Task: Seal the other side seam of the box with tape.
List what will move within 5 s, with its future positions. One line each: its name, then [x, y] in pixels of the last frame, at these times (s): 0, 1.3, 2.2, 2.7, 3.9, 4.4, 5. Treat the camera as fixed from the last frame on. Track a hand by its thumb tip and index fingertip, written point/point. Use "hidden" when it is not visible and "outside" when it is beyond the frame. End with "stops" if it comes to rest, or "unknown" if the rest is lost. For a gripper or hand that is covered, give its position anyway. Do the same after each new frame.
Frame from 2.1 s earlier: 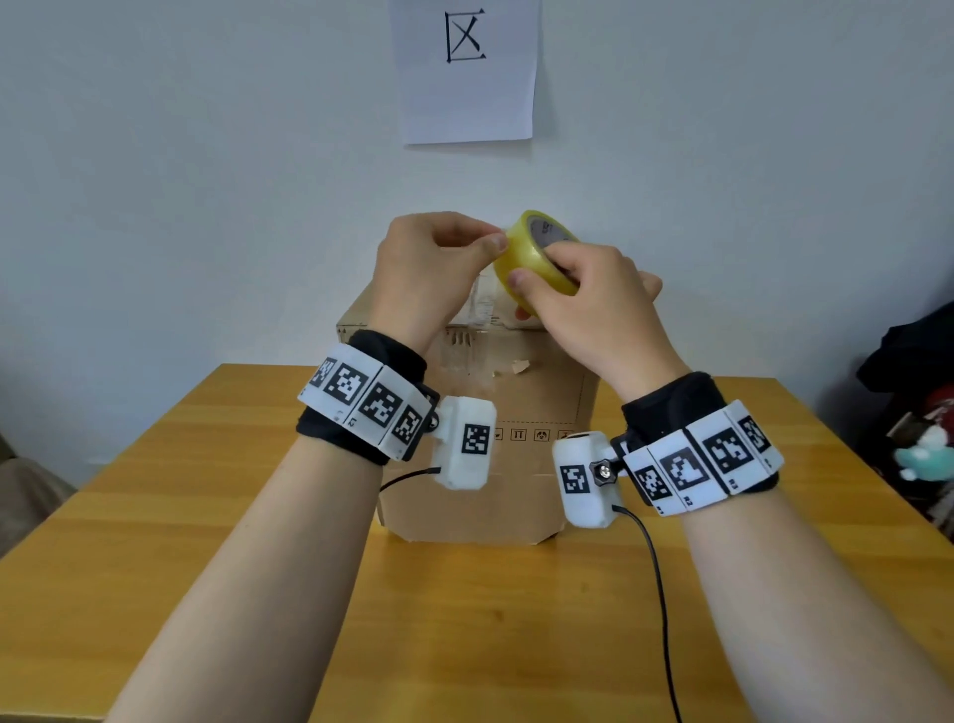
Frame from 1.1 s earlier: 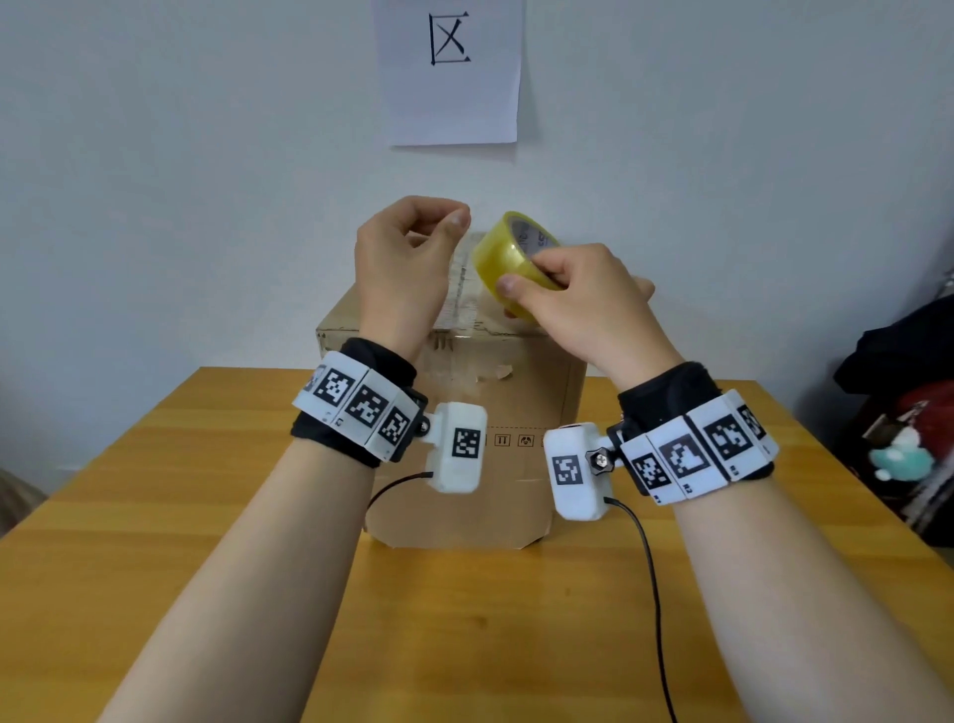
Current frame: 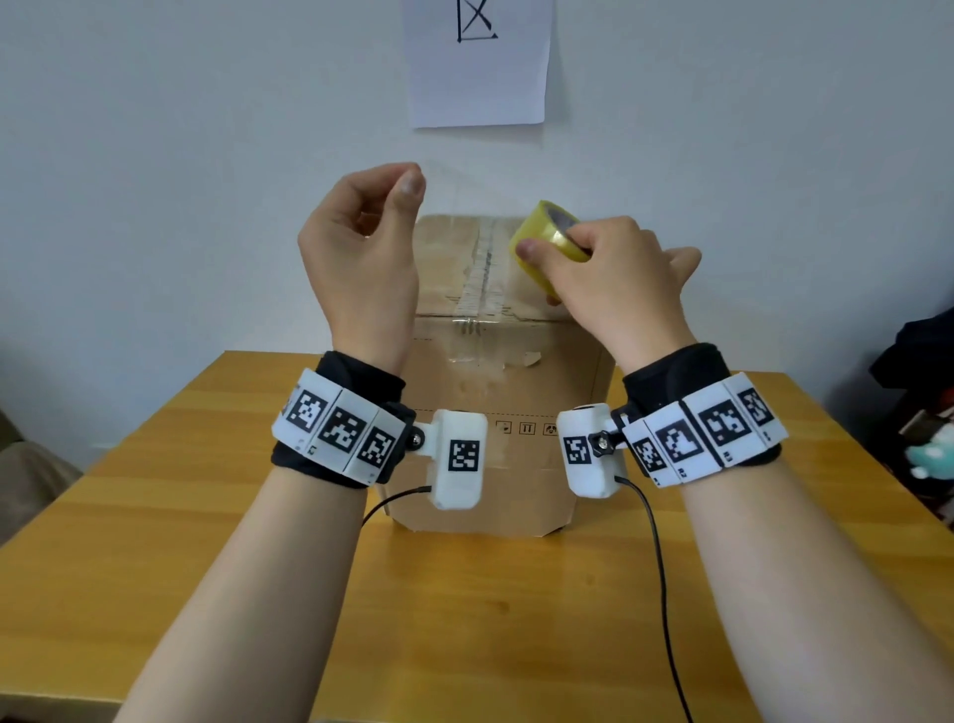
yellow tape roll: [547, 243] [553, 251] [586, 256] [598, 257] [618, 290] [655, 288] [677, 346]
left hand: [408, 174]/[414, 181] [326, 195]/[342, 192] [347, 150]/[358, 154] [348, 111]/[356, 122] [279, 204]/[292, 202] [285, 234]/[302, 236] [286, 299]/[296, 297]
right hand: [528, 228]/[576, 278] [536, 262]/[592, 293] [575, 253]/[612, 298] [577, 238]/[609, 295] [609, 289]/[639, 324] [636, 252]/[654, 291] [635, 305]/[682, 343]

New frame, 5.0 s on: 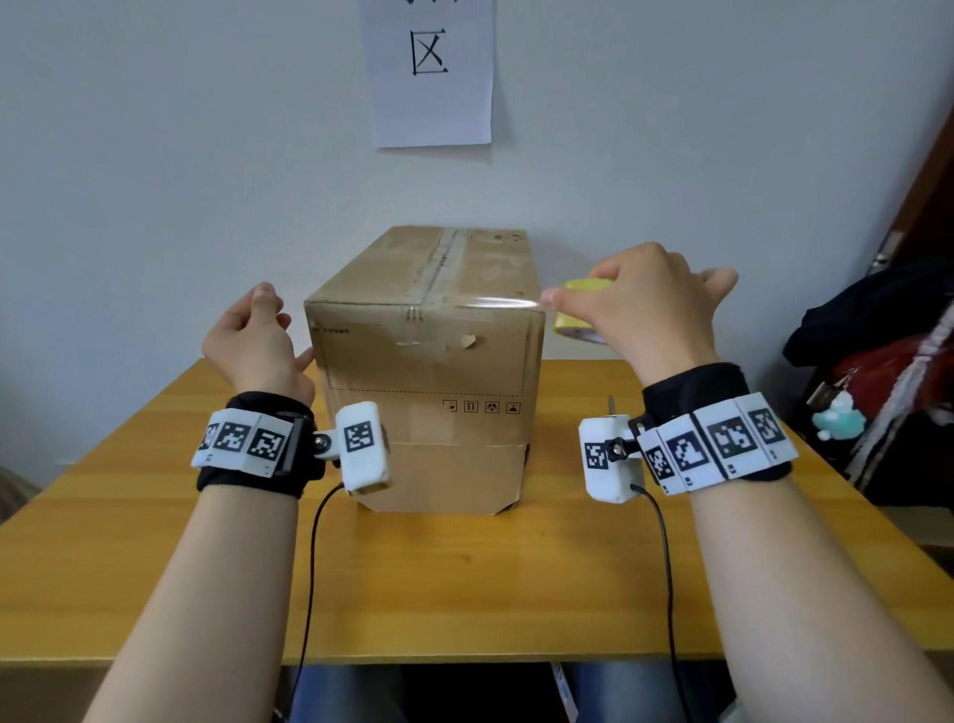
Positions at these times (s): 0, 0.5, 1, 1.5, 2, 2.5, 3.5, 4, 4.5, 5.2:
yellow tape roll: [584, 309] [570, 317] [562, 315] [584, 307] stops
left hand: [269, 283]/[277, 282] [279, 291]/[283, 288] [299, 293]/[303, 292] [327, 293]/[331, 291] [342, 299]/[359, 313] [354, 290]/[367, 295] [336, 276]/[350, 290] [359, 273]/[333, 276] [360, 246]/[323, 256] [347, 276]/[339, 251]
right hand: [550, 277]/[589, 307] [546, 280]/[584, 310] [537, 280]/[577, 314] [557, 278]/[596, 307] [567, 278]/[605, 306] stops

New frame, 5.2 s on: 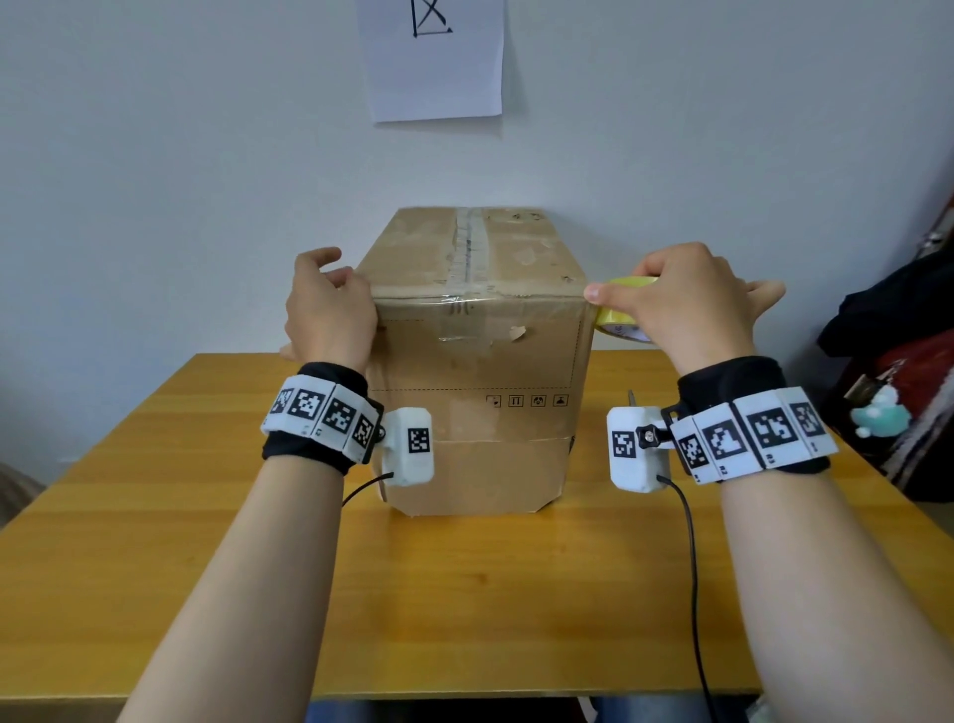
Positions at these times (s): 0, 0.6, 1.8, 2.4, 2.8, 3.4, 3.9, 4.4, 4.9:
yellow tape roll: [625, 307] [626, 308] [631, 305] [648, 311] [661, 313] [627, 312] [626, 313] [657, 315] [657, 315]
left hand: [343, 274]/[333, 245] [473, 271]/[429, 254] [477, 263]/[472, 252] [571, 267]/[550, 265] [577, 265]/[546, 268] [594, 263]/[546, 276] [557, 260]/[541, 249] [557, 296]/[507, 250] [380, 271]/[378, 272]
right hand: [598, 269]/[642, 303] [600, 268]/[643, 299] [596, 271]/[641, 299] [636, 262]/[647, 300] [632, 273]/[661, 308] [605, 274]/[624, 308] [608, 279]/[624, 313] [556, 251]/[529, 253] [423, 272]/[423, 291]

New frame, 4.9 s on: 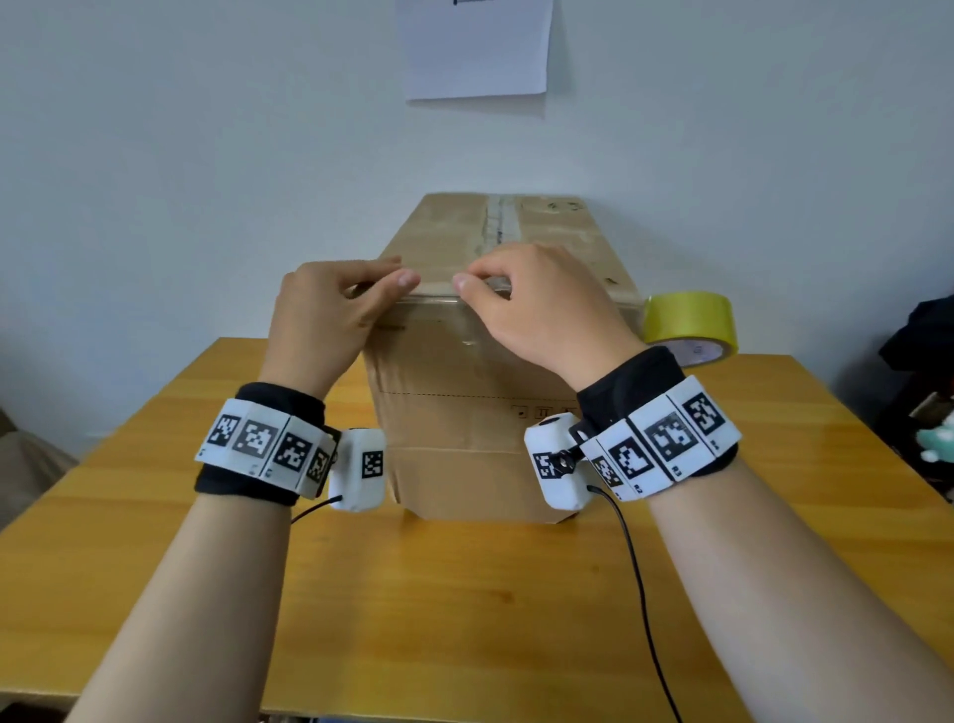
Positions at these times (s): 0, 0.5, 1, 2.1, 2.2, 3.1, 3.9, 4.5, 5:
yellow tape roll: [690, 326] [690, 326] [690, 326] [690, 326] [690, 326] [690, 326] [690, 326] [690, 326] [718, 350]
left hand: [412, 266]/[409, 267] [426, 314]/[421, 280] [415, 308]/[419, 277] [479, 310]/[469, 290] [478, 307]/[478, 282] [536, 294]/[532, 283] [591, 296]/[593, 279] [631, 294]/[585, 279] [705, 295]/[664, 281]
right hand: [460, 270]/[458, 290] [418, 294]/[422, 277] [430, 326]/[423, 277] [509, 323]/[491, 289] [503, 316]/[490, 288] [518, 300]/[520, 284] [600, 299]/[570, 286] [659, 310]/[664, 279] [708, 300]/[711, 319]

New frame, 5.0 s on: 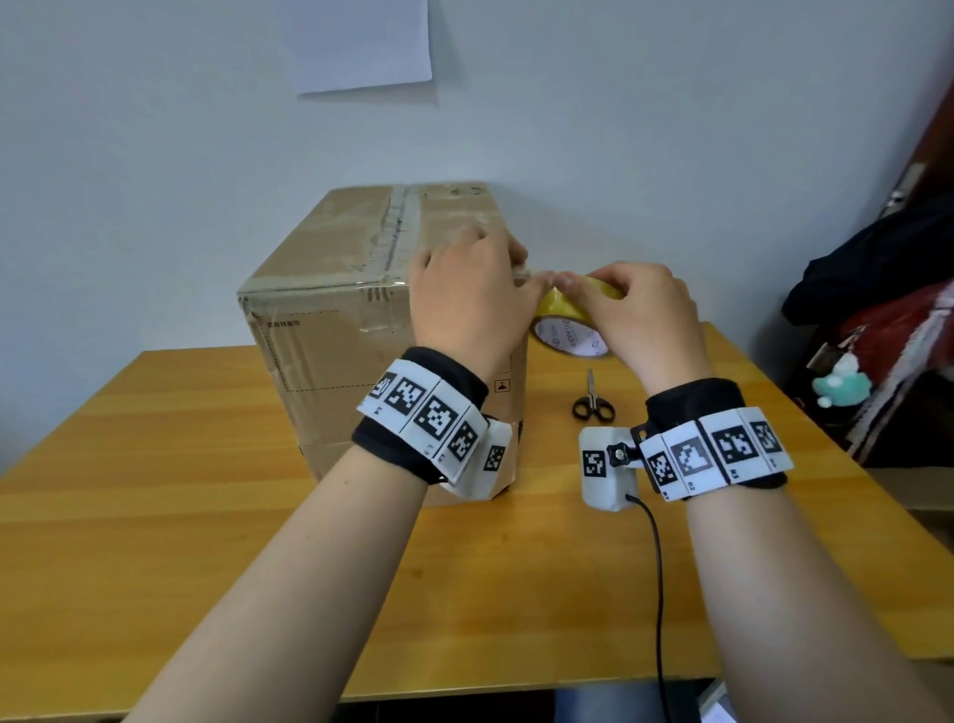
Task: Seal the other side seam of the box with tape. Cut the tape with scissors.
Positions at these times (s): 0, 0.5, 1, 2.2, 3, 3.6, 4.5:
yellow tape roll: [575, 315] [587, 312] [576, 291] [499, 300] [518, 334] stops
black-handled scissors: [592, 400] [592, 400] [592, 400] [592, 400] [589, 387] [578, 392] [530, 207]
left hand: [555, 263]/[525, 253] [531, 274]/[513, 271] [504, 260]/[498, 274] [455, 261]/[465, 256] [454, 257]/[451, 258] [453, 255]/[455, 259] [520, 203]/[529, 237]
right hand: [560, 267]/[578, 286] [563, 277]/[579, 305] [539, 259]/[574, 278] [483, 263]/[487, 280] [577, 415]/[579, 412] [588, 391]/[584, 401] [602, 199]/[580, 219]

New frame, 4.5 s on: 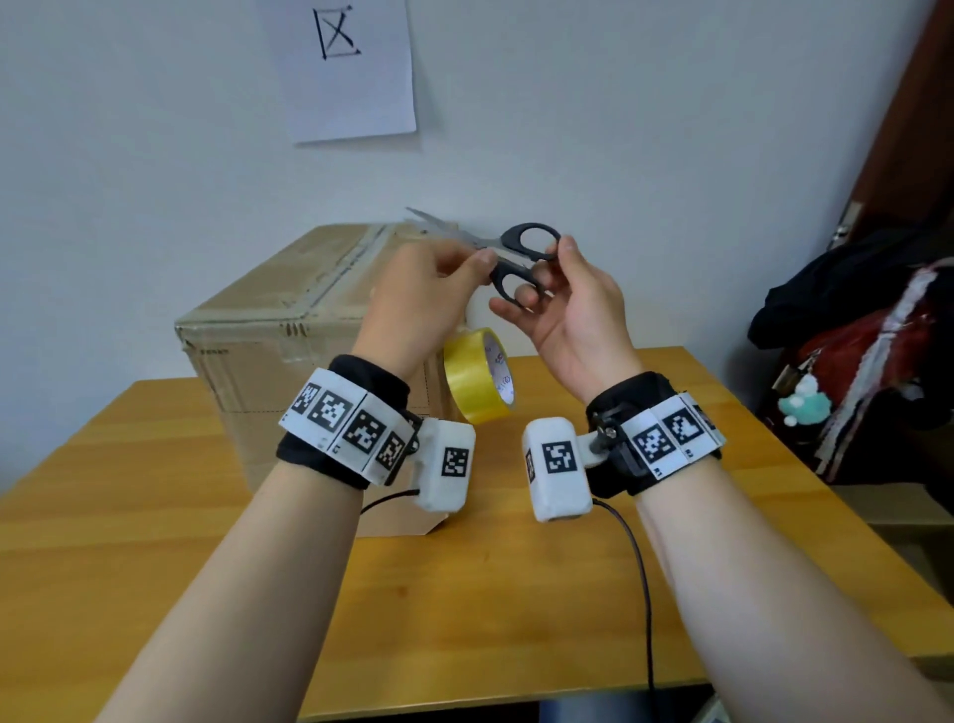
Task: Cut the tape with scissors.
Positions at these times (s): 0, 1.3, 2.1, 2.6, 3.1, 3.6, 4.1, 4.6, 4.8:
yellow tape roll: [479, 376] [475, 390] [502, 376] [502, 373] [500, 374] [496, 381] stops
black-handled scissors: [495, 249] [541, 318] [538, 332] [527, 337] [510, 346] [499, 355] [508, 339] [513, 331] [521, 340]
left hand: [487, 245]/[496, 274] [449, 369]/[453, 391] [482, 354]/[504, 360] [488, 354]/[501, 362] [490, 358]/[503, 363] [488, 359]/[504, 371] [489, 358]/[499, 368] [492, 360]/[503, 369] [494, 369]/[500, 376]
right hand: [560, 241]/[540, 258] [526, 304]/[514, 324] [510, 336]/[528, 363] [508, 325]/[521, 364] [489, 329]/[508, 367] [480, 337]/[498, 377] [490, 322]/[510, 363] [499, 317]/[511, 352] [509, 326]/[516, 358]

